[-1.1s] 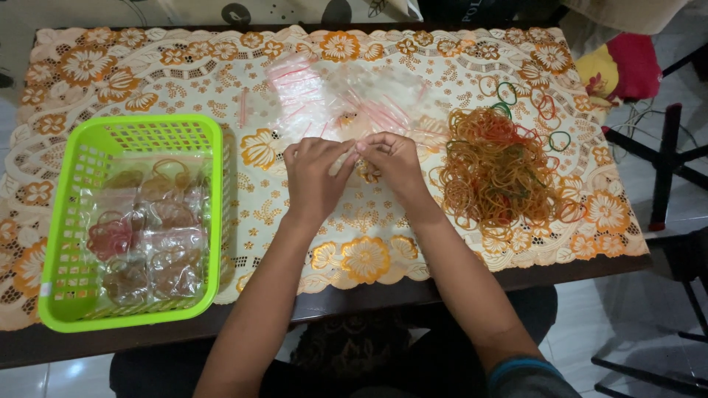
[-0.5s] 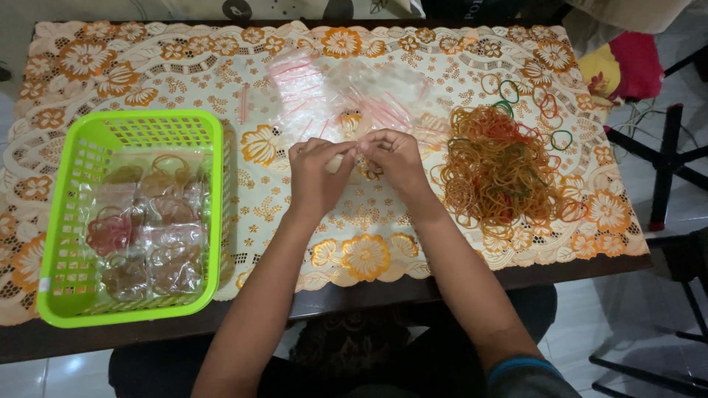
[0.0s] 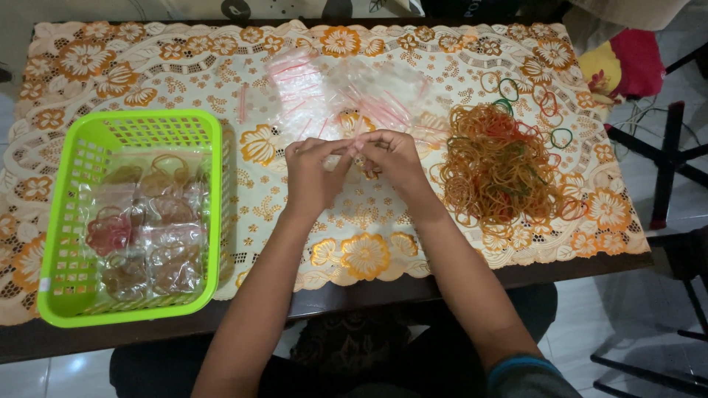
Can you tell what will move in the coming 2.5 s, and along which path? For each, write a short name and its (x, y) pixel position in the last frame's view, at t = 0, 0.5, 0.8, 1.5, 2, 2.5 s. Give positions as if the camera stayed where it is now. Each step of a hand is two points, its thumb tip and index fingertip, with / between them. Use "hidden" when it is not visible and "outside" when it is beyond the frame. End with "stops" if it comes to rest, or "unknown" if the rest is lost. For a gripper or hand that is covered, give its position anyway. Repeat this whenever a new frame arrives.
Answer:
right hand: (355, 145)/(354, 141) (358, 159)/(357, 148) (357, 157)/(357, 150) (354, 164)/(355, 157) (359, 152)/(356, 148) (368, 148)/(365, 146)

